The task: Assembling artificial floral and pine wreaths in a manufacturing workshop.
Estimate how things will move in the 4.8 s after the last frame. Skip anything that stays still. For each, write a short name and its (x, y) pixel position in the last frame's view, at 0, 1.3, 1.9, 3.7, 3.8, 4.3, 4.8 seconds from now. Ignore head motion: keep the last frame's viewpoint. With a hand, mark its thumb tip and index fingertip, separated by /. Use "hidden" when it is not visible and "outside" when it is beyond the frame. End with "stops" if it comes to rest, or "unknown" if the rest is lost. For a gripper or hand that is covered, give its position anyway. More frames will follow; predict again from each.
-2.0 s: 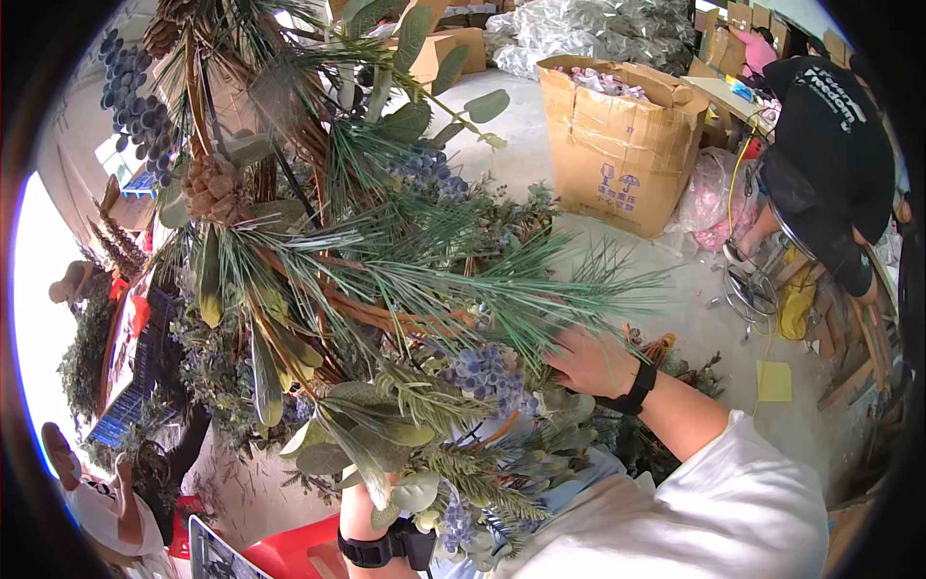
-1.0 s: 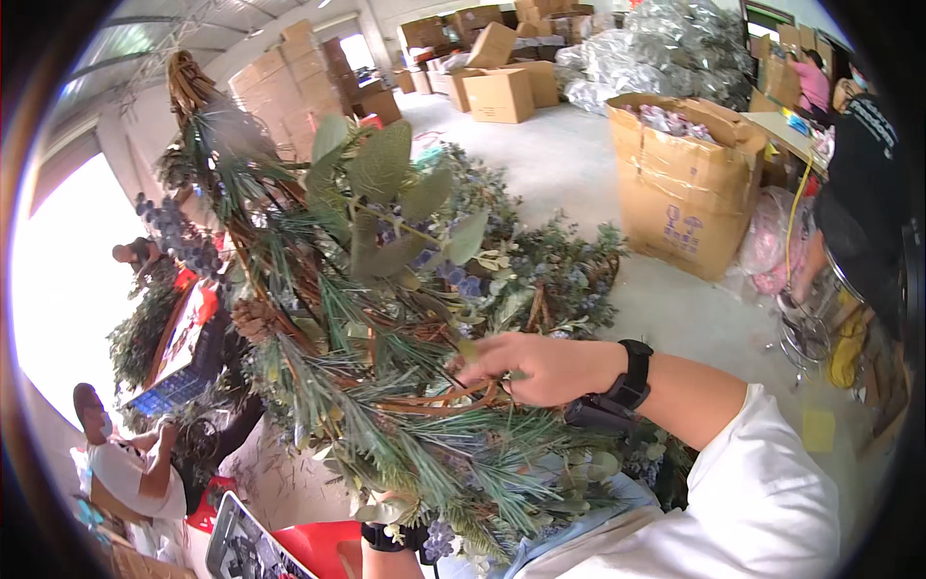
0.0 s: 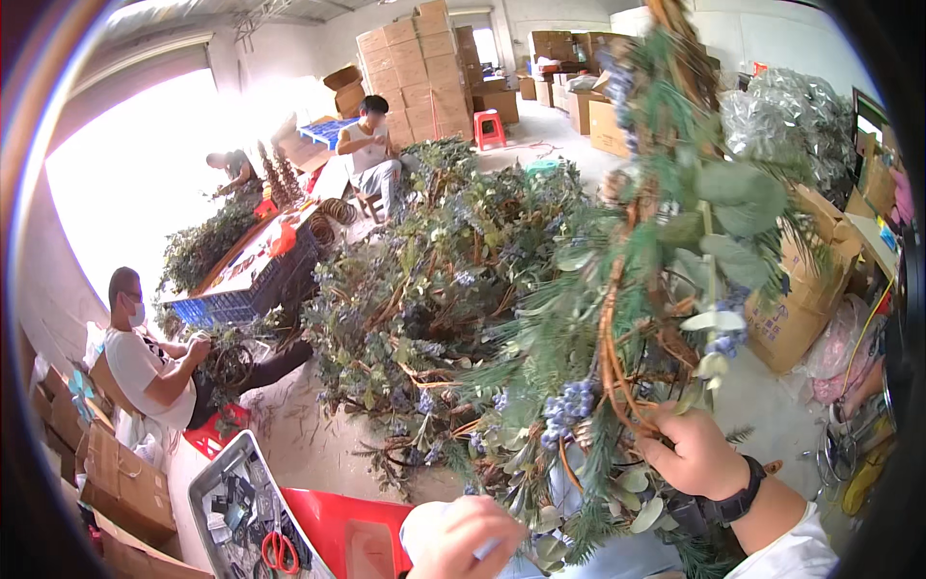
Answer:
cone-shaped twig tree with pine sprigs and blue berries: (651, 297) (577, 301) (655, 298) (599, 283) (592, 286) (479, 325) (517, 293)
left hand: (507, 546)/(516, 532) outside (497, 571)/(492, 547) (605, 441)/(587, 423) (602, 444)/(586, 424) (509, 472)/(502, 451) (472, 439)/(466, 398)
right hand: (635, 441)/(648, 436) (601, 457)/(608, 443) (649, 370)/(651, 373) (675, 349)/(667, 345) (659, 357)/(651, 350) (582, 427)/(575, 410) (574, 482)/(582, 458)

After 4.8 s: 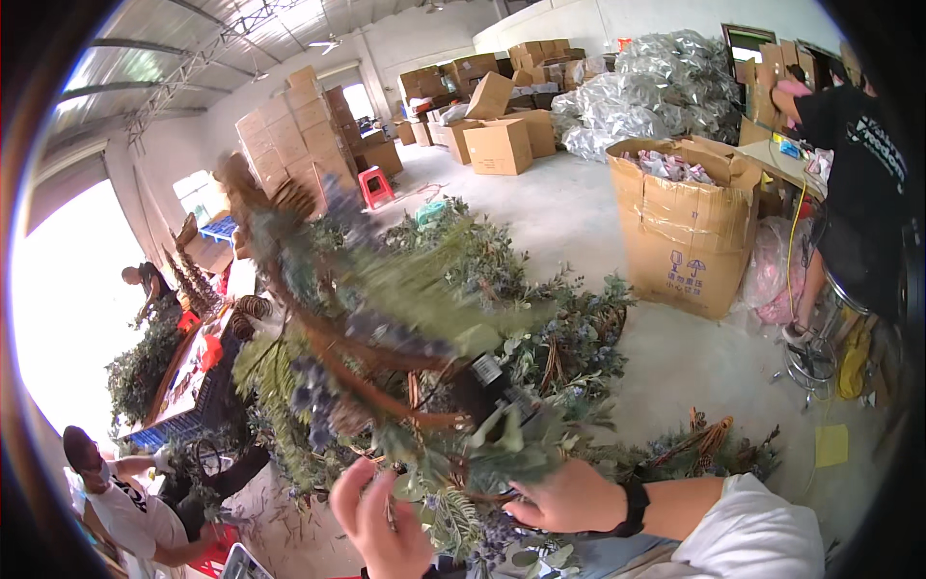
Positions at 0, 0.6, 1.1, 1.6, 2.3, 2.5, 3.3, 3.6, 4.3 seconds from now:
cone-shaped twig tree with pine sprigs and blue berries: (405, 362) (349, 467) (352, 463) (353, 436) (352, 431) (345, 432) (337, 463) (330, 460) (325, 537)
left hand: (396, 499)/(376, 470) (413, 536)/(371, 503) (393, 529)/(378, 519) (399, 497)/(396, 480) (402, 505)/(400, 493) (408, 531)/(407, 516) (333, 508)/(327, 518) (400, 554)/(385, 545) outside/(348, 572)
right hand: (514, 507)/(516, 484) (498, 541)/(475, 514) (510, 542)/(478, 514) (521, 536)/(489, 503) (524, 537)/(496, 509) (527, 540)/(499, 515) (522, 551)/(500, 531) (536, 544)/(512, 523) (536, 555)/(508, 538)

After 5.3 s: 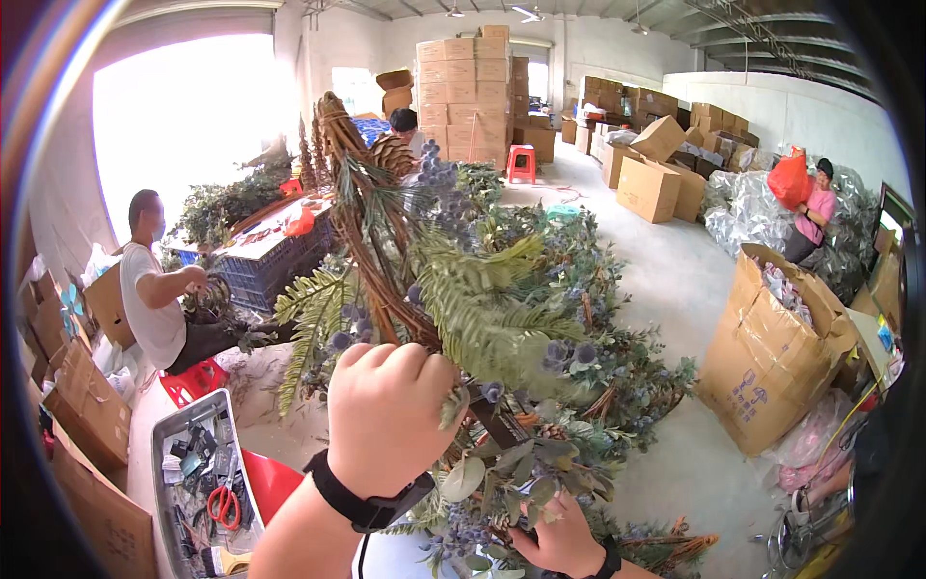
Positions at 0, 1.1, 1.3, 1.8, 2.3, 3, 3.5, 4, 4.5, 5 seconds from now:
cone-shaped twig tree with pine sprigs and blue berries: (441, 340) (402, 371) (396, 348) (492, 328) (387, 383) (350, 401) (357, 401) (383, 388) (385, 391) (472, 333)
left hand: (453, 401)/(438, 395) (543, 398)/(540, 383) (569, 419)/(568, 408) (581, 523)/(577, 516) (395, 524)/(400, 509) (355, 531)/(360, 516) (283, 470)/(305, 467) (499, 522)/(516, 484) outside/(544, 574) (493, 537)/(487, 508)
right hand: (512, 531)/(519, 511) (500, 553)/(508, 530) (507, 562)/(514, 535) (529, 550)/(523, 521) (494, 547)/(498, 521) (480, 552)/(471, 518) (484, 555)/(475, 521) (493, 553)/(491, 524) (497, 560)/(485, 525) (518, 541)/(525, 511)

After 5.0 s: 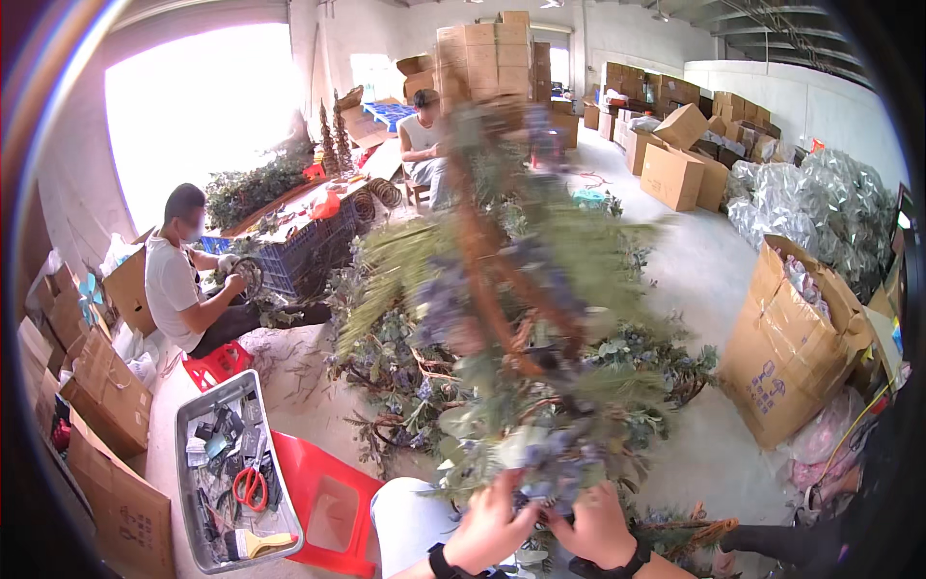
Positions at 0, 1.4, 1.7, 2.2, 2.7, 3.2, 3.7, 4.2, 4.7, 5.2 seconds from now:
cone-shaped twig tree with pine sprigs and blue berries: (514, 311) (656, 335) (632, 321) (570, 316) (559, 328) (560, 325) (547, 326) (546, 324) (567, 329) (561, 332)
left hand: (528, 514)/(523, 486) (575, 467)/(567, 423) (563, 456)/(561, 429) (512, 434)/(517, 401) (518, 486)/(518, 466) (496, 462)/(502, 449) (500, 453)/(504, 443) (527, 452)/(536, 450) (502, 469)/(497, 463) (537, 491)/(528, 478)
right hand: (550, 519)/(560, 488) (685, 415)/(676, 405) (650, 419)/(643, 411) (602, 401)/(608, 398) (578, 403)/(593, 400) (585, 401)/(598, 399) (577, 406)/(591, 401) (574, 411)/(589, 404) (587, 409)/(598, 402) (589, 408)/(600, 401)

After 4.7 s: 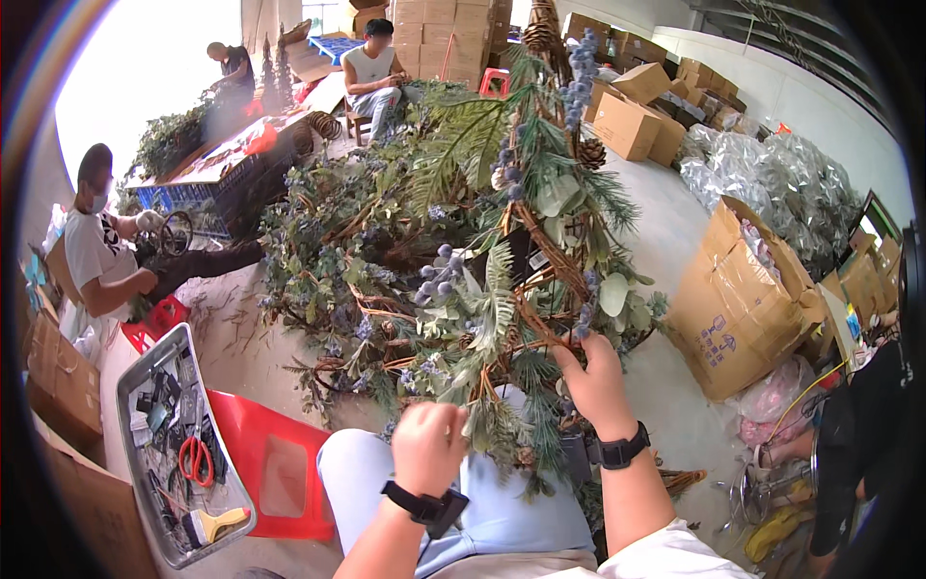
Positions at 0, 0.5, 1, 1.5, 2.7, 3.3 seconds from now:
cone-shaped twig tree with pine sprigs and blue berries: (528, 261) (520, 264) (537, 262) (568, 269) (570, 287) (564, 279)
left hand: (460, 418)/(453, 412) (498, 441)/(488, 426) (497, 433)/(489, 407) (447, 424)/(455, 405) (518, 464)/(531, 455) (532, 469)/(545, 456)
right hand: (551, 350)/(562, 342) (553, 348)/(564, 342) (564, 340)/(573, 339) (581, 359)/(579, 326) (543, 458)/(540, 448) (562, 448)/(564, 441)

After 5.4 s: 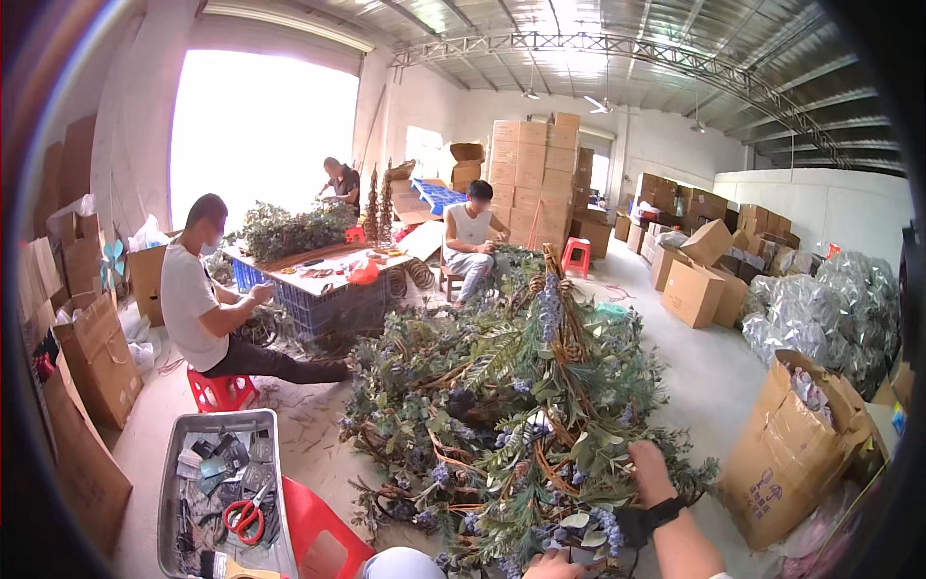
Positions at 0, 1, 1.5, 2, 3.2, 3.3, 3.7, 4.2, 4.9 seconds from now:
cone-shaped twig tree with pine sprigs and blue berries: (564, 427) (563, 419) (635, 429) (625, 433) (658, 456) (659, 457) (658, 467) (651, 467) (649, 460)
left hand: outside/(574, 576) outside/(571, 575) (519, 540)/(523, 539) (514, 558)/(517, 545) (556, 562)/(554, 538) (566, 574)/(563, 538) (500, 555)/(503, 540) outside (517, 556)/(509, 557)
right hand: (631, 445)/(627, 446) (603, 417)/(593, 422) (650, 449)/(640, 459) (635, 454)/(642, 470) (672, 484)/(672, 494) (675, 486)/(674, 495) (688, 484)/(684, 482) (675, 477)/(669, 483) (668, 476)/(664, 487)

